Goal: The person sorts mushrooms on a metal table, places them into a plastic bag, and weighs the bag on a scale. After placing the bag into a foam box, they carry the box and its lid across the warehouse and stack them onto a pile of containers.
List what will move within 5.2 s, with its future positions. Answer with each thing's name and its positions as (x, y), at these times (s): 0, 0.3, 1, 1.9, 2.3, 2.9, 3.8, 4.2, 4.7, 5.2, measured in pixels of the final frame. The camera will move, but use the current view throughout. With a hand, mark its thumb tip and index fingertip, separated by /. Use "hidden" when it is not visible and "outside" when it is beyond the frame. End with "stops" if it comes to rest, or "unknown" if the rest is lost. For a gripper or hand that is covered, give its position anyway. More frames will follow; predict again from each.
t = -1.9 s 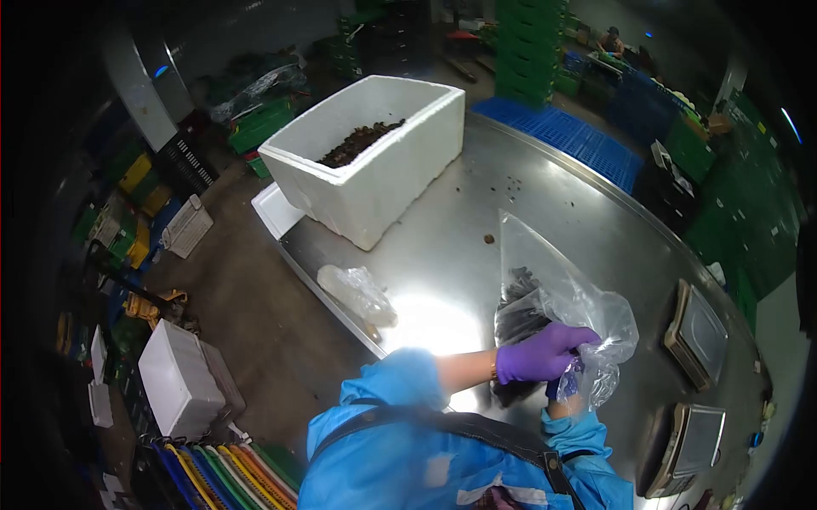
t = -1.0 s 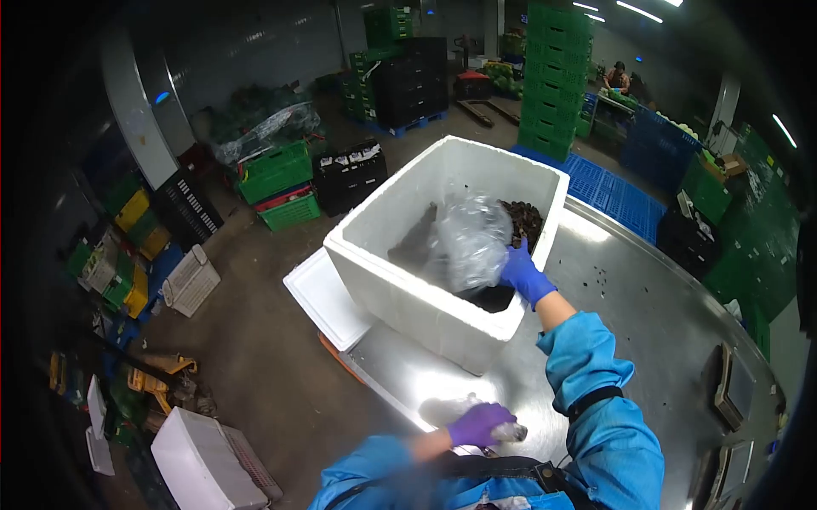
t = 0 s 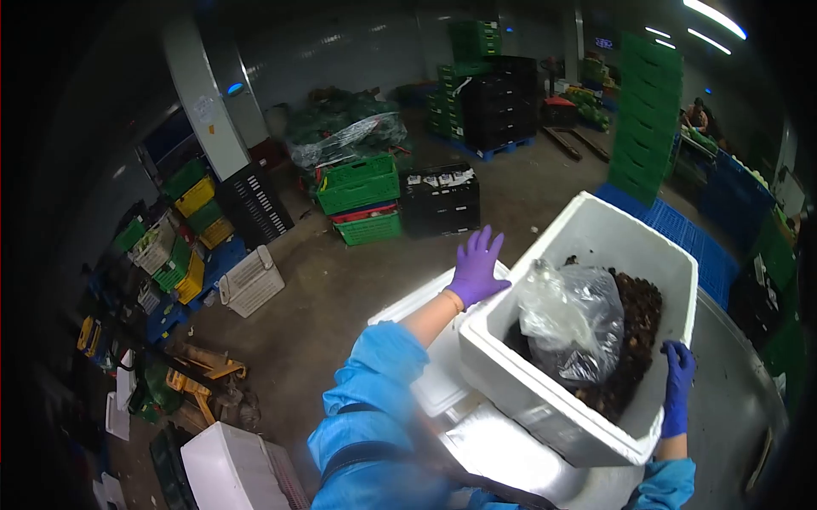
white foam box of mushrooms: (581, 331) (583, 330) (593, 318) (557, 317) (442, 279) (330, 233) (260, 192) (257, 177) (246, 172) (230, 177)
clear plastic bag of dark mushrooms: (590, 329) (590, 329) (589, 337) (600, 342) (472, 296) (345, 230) (272, 188) (267, 177) (257, 168) (239, 174)
left hand: (508, 281)/(498, 235) (484, 285)/(492, 297) (472, 336)/(483, 351) (439, 344)/(456, 368) (323, 315)/(346, 324) (265, 268)/(273, 268) (231, 214)/(239, 212) (232, 194)/(238, 192) (229, 190)/(235, 190) (225, 184)/(228, 185)
right hand: (670, 346)/(666, 346) (694, 354)/(697, 343) (720, 348)/(726, 348) (668, 330)/(672, 325) (551, 272)/(563, 265) (371, 181)/(383, 175) (280, 153)/(286, 148) (270, 145)/(275, 140) (258, 142)/(261, 137) (234, 149)/(236, 146)

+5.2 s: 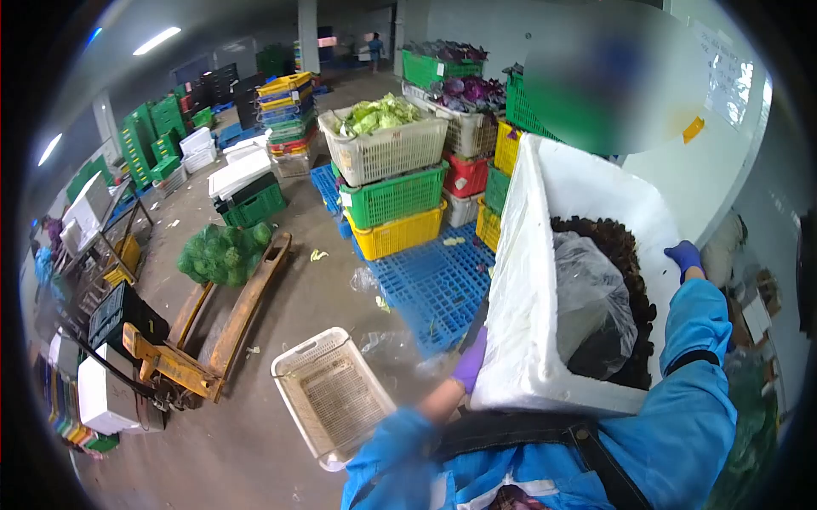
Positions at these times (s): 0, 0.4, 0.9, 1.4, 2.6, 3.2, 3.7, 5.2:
white foam box of mushrooms: (574, 280) (584, 273) (607, 292) (640, 269) (639, 276) (616, 280) stops
clear plastic bag of dark mushrooms: (594, 303) (575, 304) (576, 323) (593, 317) (612, 302) (632, 280) hidden hidden
left hand: (483, 331)/(497, 334) (515, 326)/(520, 327) (518, 338)/(531, 340) unknown
right hand: (666, 255)/(678, 254) (650, 244)/(658, 239) (708, 296)/(716, 264) (707, 344)/(712, 322) (680, 385)/(683, 375) (569, 454)/(571, 450) (387, 452)/(386, 439) (142, 488)/(145, 486)

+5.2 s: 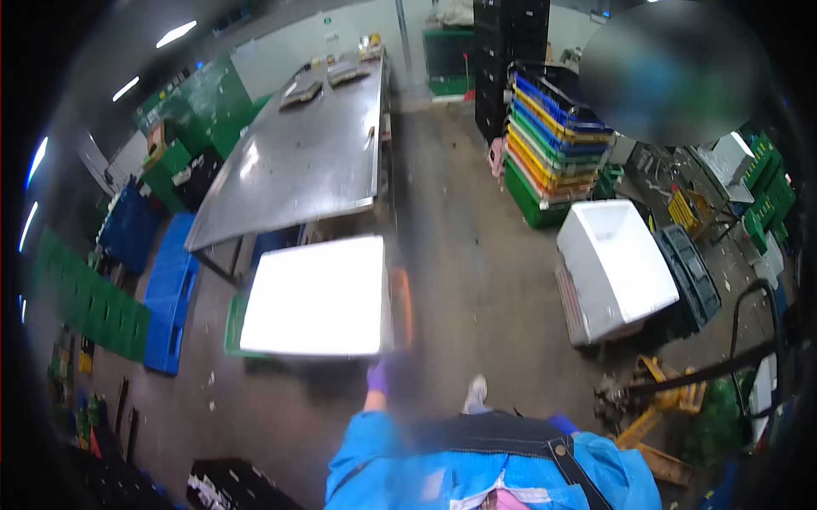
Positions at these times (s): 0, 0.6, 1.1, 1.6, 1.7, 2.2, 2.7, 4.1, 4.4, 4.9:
white foam lid: (315, 297) (312, 295) (295, 316) (419, 420) (441, 437) (443, 462) outside hidden hidden hidden
empty white foam box: (387, 312) (387, 312) (387, 312) (387, 312) (321, 313) (316, 318) (227, 363) (135, 469) outside hidden
left hand: (384, 360)/(388, 362) (352, 346)/(358, 355) (370, 355)/(378, 362) (540, 411)/(554, 421) (558, 418)/(572, 423) (536, 431)/(552, 437) outside outside unknown
right hand: (541, 426)/(542, 424) (503, 268)/(506, 268) (454, 221)/(449, 219) (388, 272)/(361, 273) (384, 275)/(364, 280) (337, 301)/(329, 290) (214, 320)/(211, 316) (109, 443)/(109, 442) (110, 480)/(111, 481) unknown

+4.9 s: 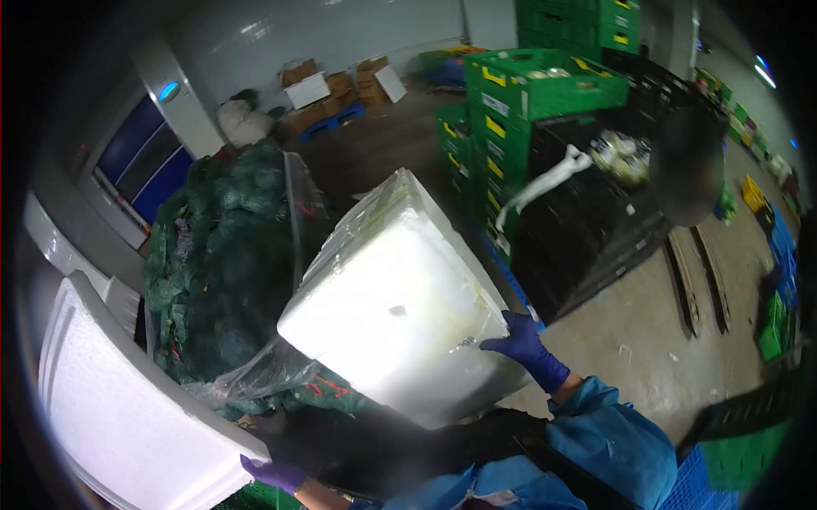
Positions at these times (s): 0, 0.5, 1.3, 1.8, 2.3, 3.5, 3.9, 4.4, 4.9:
white foam lid: (128, 414) (151, 250) (241, 101) (341, 83) (349, 71) (350, 42) (343, 44) (338, 46) (331, 51)
empty white foam box: (402, 300) (353, 153) (349, 95) (342, 110) (345, 88) (345, 56) (340, 57) (337, 56) (331, 60)
crumpled clear plastic sheet: hidden hidden (292, 67) (292, 67) (292, 67) (292, 67) (292, 67) (288, 78) (278, 77)
left hand: (242, 456)/(245, 439) (236, 290)/(235, 296) (279, 126)/(276, 133) (323, 113)/(322, 115) (331, 86)/(330, 90) (317, 79)/(316, 81) (319, 73)/(320, 73) (324, 79)/(323, 82) (303, 86)/(301, 88)
right hand: (483, 347)/(488, 326) (393, 167)/(402, 163) (362, 112)/(362, 108) (357, 106)/(356, 106) (358, 85)/(357, 85) (354, 53)/(354, 49) (347, 53)/(347, 50) (344, 52)/(343, 50) (339, 56)/(338, 54)

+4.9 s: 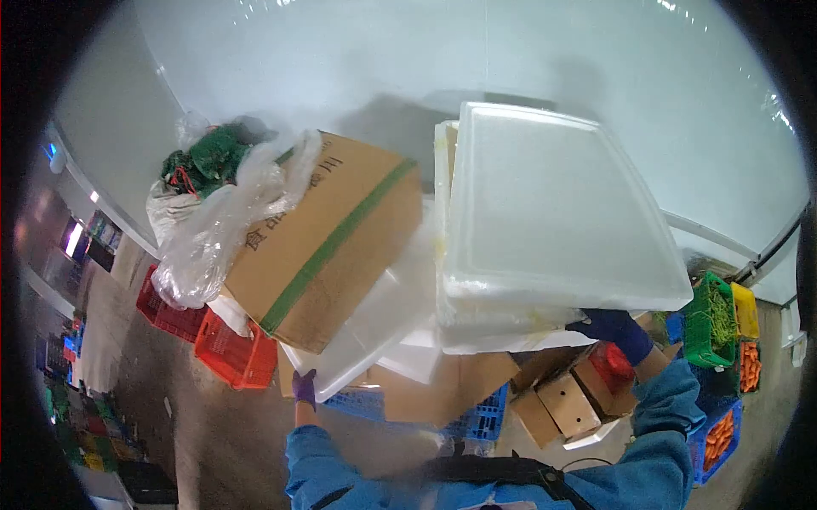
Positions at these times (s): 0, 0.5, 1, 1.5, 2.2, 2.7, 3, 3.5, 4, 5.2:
white foam lid: (555, 210) (553, 218) (518, 225) (520, 238) (500, 260) (495, 245) (482, 241) (457, 235) (448, 241) (485, 295)
empty white foam box: (511, 312) (503, 315) (489, 312) (488, 324) (467, 336) stops
white ridged foam lid: (364, 325) (370, 313) (363, 315) (349, 308) (340, 308) (351, 310) (346, 313) (357, 311) stops
cardboard box with green tape: (325, 236) (332, 228) (328, 229) (329, 221) (321, 222) (323, 227) (324, 224) (330, 218) (301, 228) (305, 266)
crumpled clear plastic sheet: (230, 219) (246, 191) (245, 188) (246, 182) (239, 189) (232, 207) (233, 194) (241, 198) (199, 226) (193, 334)
left hand: (316, 371)/(310, 365) (285, 348)/(273, 341) (287, 346)/(275, 337) (284, 346)/(269, 344) (295, 352)/(295, 353) (309, 359)/(306, 357) (299, 364)/(292, 355) (301, 361)/(296, 352) (290, 308)/(248, 284) (379, 472)/(355, 459)
right hand: (568, 331)/(575, 298) (568, 340)/(576, 309) (513, 326)/(522, 304) (521, 336)/(530, 308) (500, 372)/(500, 348) (555, 345)/(553, 317) (545, 345)/(541, 322) (514, 334)/(508, 310) (488, 345)/(485, 308) (446, 445)/(438, 434)

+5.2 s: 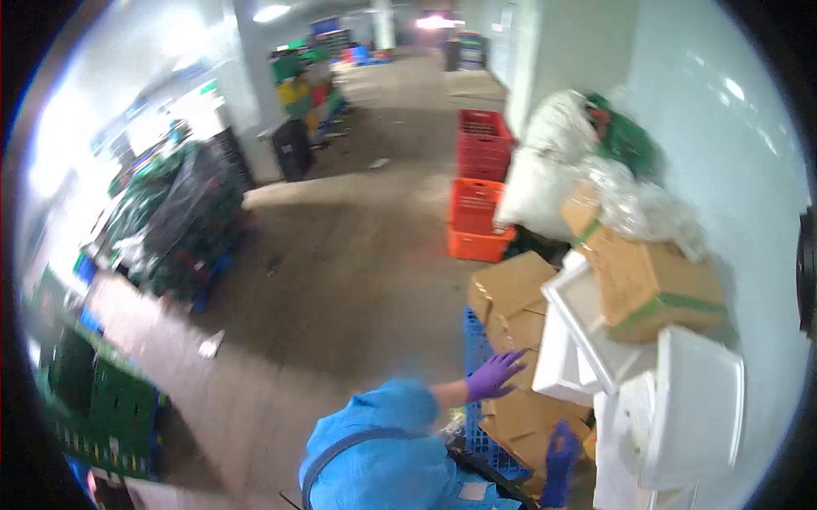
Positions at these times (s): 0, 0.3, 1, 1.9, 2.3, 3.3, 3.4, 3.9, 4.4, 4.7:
left hand: (512, 387)/(526, 364) (343, 468)/(340, 450) (201, 426)/(203, 425) (174, 407)/(177, 409) (136, 358)/(139, 361) (107, 305)/(109, 307) (106, 303)/(108, 305) (104, 301)/(105, 304) (96, 301)/(97, 303) (95, 294)/(96, 296)
right hand: (552, 437)/(563, 426) (417, 455)/(411, 443) (220, 382)/(217, 376) (146, 340)/(146, 343) (127, 332)/(126, 334) (119, 292)/(121, 292) (120, 289)/(122, 289) (111, 274)/(112, 274) stops

